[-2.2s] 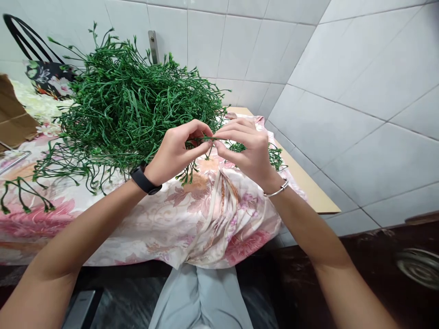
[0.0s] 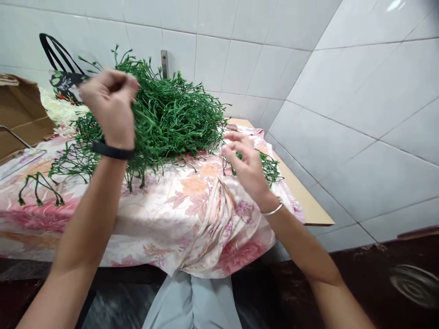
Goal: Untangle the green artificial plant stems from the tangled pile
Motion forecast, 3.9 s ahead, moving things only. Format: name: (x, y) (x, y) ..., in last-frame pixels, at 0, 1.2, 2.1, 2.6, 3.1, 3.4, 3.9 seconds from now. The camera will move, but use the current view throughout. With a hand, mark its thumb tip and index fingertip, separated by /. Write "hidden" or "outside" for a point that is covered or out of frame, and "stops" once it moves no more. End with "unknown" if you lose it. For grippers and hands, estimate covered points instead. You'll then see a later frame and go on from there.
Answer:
small tangled bunch of green stems: (137, 123) (189, 157) (190, 169) (187, 160) (194, 160) (196, 160) (197, 162)
left hand: (153, 89)/(154, 92) (203, 131)/(202, 132) (204, 149)/(202, 156) (196, 137)/(195, 142) (209, 143)/(208, 146) (210, 143)/(209, 145) (209, 145)/(207, 139)
right hand: (225, 144)/(224, 154) (211, 129)/(204, 118) (207, 149)/(211, 152) (233, 133)/(235, 137) (248, 140)/(253, 142) (248, 134)/(251, 137) (221, 133)/(214, 144)

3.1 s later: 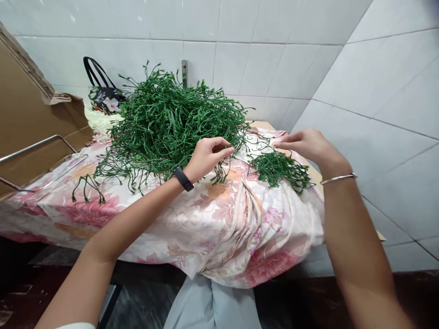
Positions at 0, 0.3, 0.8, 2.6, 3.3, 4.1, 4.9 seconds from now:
small tangled bunch of green stems: (219, 166) (221, 166) (224, 169) (221, 165) (230, 167) (225, 170) (232, 165)
single green plant stem: hidden hidden hidden hidden hidden (250, 143) (260, 138)
left hand: (236, 149)/(233, 153) (237, 150)/(235, 151) (236, 152)/(234, 146) (225, 137)/(239, 147) (240, 142)/(251, 138) (237, 157)/(235, 160) (241, 152)/(234, 157)
right hand: (274, 146)/(279, 148) (274, 139)/(277, 143) (250, 140)/(241, 150) (273, 141)/(279, 147) (239, 157)/(238, 158) (239, 159)/(241, 155) (250, 143)/(246, 148)

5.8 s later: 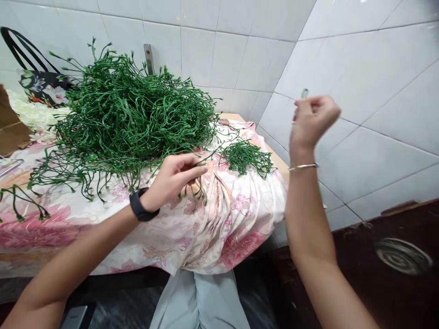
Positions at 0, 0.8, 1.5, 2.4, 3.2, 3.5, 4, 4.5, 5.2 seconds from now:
small tangled bunch of green stems: (195, 183) (190, 164) (192, 156) (182, 151) (182, 163) (184, 163) (192, 163) (185, 151) (193, 151)
single green plant stem: (304, 95) (221, 157) (230, 177) stops
single green plant stem: hidden hidden hidden hidden (205, 136) (206, 136) (208, 136) (227, 123) hidden
left hand: (210, 162)/(200, 171) (203, 150)/(193, 155) (200, 136)/(196, 141) (198, 142)/(193, 134) (201, 148)/(195, 153) (199, 145)/(191, 155) (197, 140)/(190, 150) (188, 126)/(185, 138) (196, 144)/(199, 140)
right hand: (264, 98)/(257, 104) (228, 158)/(229, 160) (238, 161)/(240, 158) (199, 132)/(201, 136) (197, 149)/(193, 144) (201, 146)/(198, 147) (201, 143)/(208, 152) (231, 121)/(237, 134) (201, 146)/(196, 140)

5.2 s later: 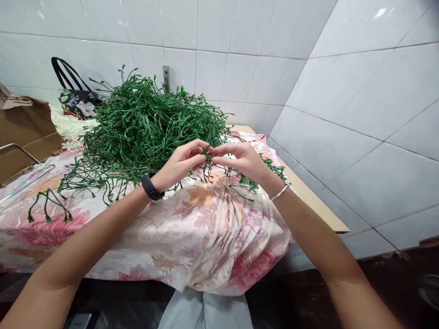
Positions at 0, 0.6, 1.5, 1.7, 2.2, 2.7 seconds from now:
small tangled bunch of green stems: (204, 164) (201, 169) (202, 172) (205, 171) (207, 170) (212, 175)
left hand: (208, 157)/(211, 154) (209, 161)/(205, 158) (212, 166)/(210, 167) (213, 169)/(211, 170) (214, 169)/(211, 173) (213, 179)/(217, 169)
right hand: (213, 160)/(208, 154) (215, 157)/(217, 156) (209, 165)/(209, 165) (214, 169)/(216, 173) (214, 169)/(213, 174) (216, 177)/(222, 181)

